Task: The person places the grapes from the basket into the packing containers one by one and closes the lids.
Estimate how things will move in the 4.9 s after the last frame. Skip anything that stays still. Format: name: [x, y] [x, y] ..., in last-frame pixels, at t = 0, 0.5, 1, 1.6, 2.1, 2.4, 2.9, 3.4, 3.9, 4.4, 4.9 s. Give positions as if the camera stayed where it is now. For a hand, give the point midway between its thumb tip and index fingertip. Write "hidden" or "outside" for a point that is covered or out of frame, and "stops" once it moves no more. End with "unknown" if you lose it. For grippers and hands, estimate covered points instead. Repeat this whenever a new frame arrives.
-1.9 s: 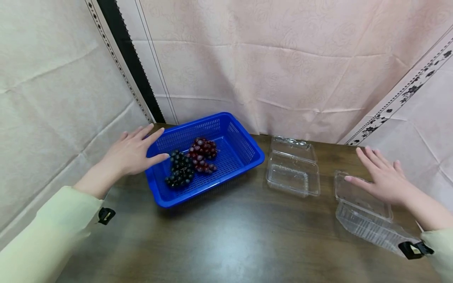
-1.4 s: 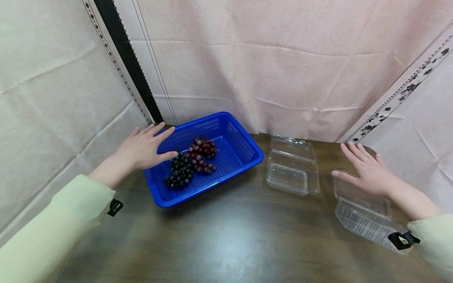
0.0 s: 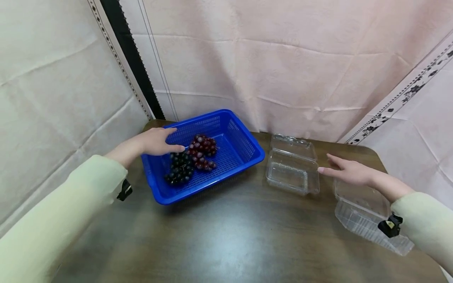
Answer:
left hand: [179, 138] [175, 137] [179, 138] [179, 140] [179, 144] [179, 145] [180, 145] [182, 148] [181, 149] [183, 153] [187, 156]
right hand: [322, 161] [324, 162] [321, 167] [319, 173] [315, 178] [315, 180] [315, 182] stops

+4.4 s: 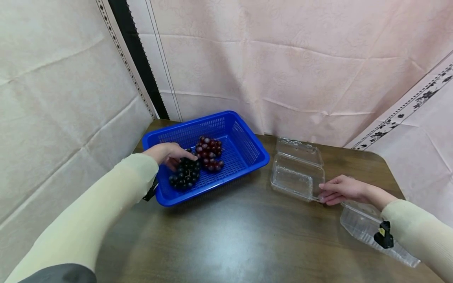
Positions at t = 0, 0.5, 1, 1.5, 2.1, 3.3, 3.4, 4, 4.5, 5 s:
bunch of black grapes: [186, 173] [188, 176] [189, 178] [190, 178] [193, 175] [198, 174] [197, 173] [194, 168] [195, 159] [203, 152]
left hand: [186, 154] [191, 157] [194, 162] [193, 163] [197, 162] [200, 170] [200, 170] [192, 161] [190, 146] [196, 138]

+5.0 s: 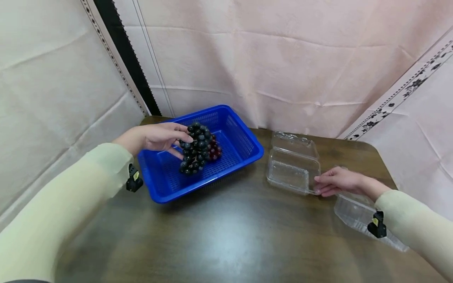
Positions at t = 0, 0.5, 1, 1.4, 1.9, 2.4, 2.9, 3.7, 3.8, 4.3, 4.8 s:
bunch of black grapes: [196, 148] [211, 146] [231, 139] [248, 140] [269, 141] [288, 145] [295, 148] [292, 158] [291, 160] [292, 166] [292, 173]
left hand: [189, 134] [207, 133] [227, 125] [245, 126] [266, 133] [283, 137] [290, 141] [291, 151] [291, 152] [292, 159] [296, 166]

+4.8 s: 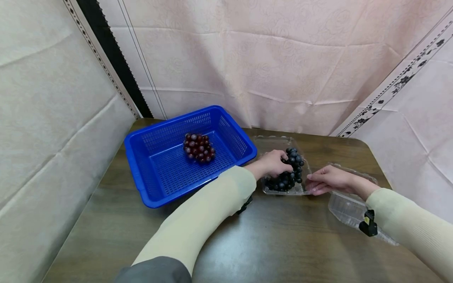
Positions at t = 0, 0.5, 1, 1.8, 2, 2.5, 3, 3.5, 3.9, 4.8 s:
bunch of black grapes: [286, 172] [286, 176] [287, 175] [289, 174] [290, 175] [289, 176] [288, 174] [287, 175] [298, 176] [298, 176]
clear plastic clamshell container: [282, 167] [280, 169] [281, 168] [281, 167] [282, 167] [281, 167] [282, 166] [282, 166] [284, 166] [292, 166]
left hand: [289, 165] [288, 173] [286, 169] [301, 157] [300, 160] [298, 165] [289, 166] [283, 162] [288, 154] [280, 139]
right hand: [306, 181] [304, 181] [304, 181] [305, 181] [305, 181] [304, 181] [304, 180] [305, 180] [306, 181] [316, 182]

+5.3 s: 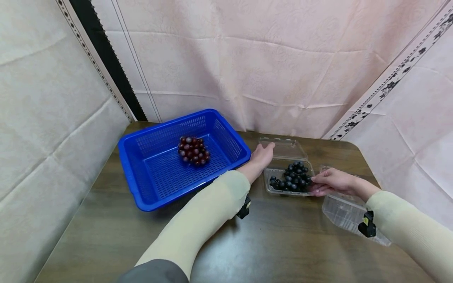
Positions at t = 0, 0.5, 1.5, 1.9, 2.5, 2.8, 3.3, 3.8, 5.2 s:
left hand: [265, 143] [264, 142] [265, 131] [272, 122] [287, 137] [289, 148] [287, 167] [284, 176] [280, 182]
right hand: [309, 184] [310, 184] [309, 184] [309, 184] [307, 182] [307, 179] [312, 175] [318, 175] [312, 188]

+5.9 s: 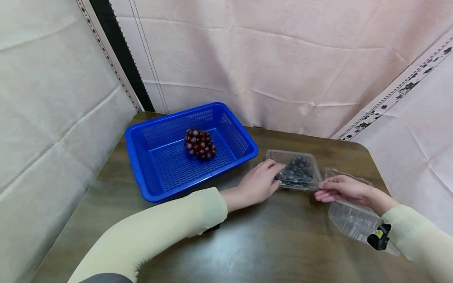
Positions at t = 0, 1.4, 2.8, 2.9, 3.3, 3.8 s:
clear plastic clamshell container: [294, 171] [290, 168] [288, 163] stops
left hand: [282, 174] [267, 177] [265, 175] [265, 177] [267, 179] [270, 177]
right hand: [317, 189] [313, 186] [310, 180] [311, 180] [314, 180] [325, 181]

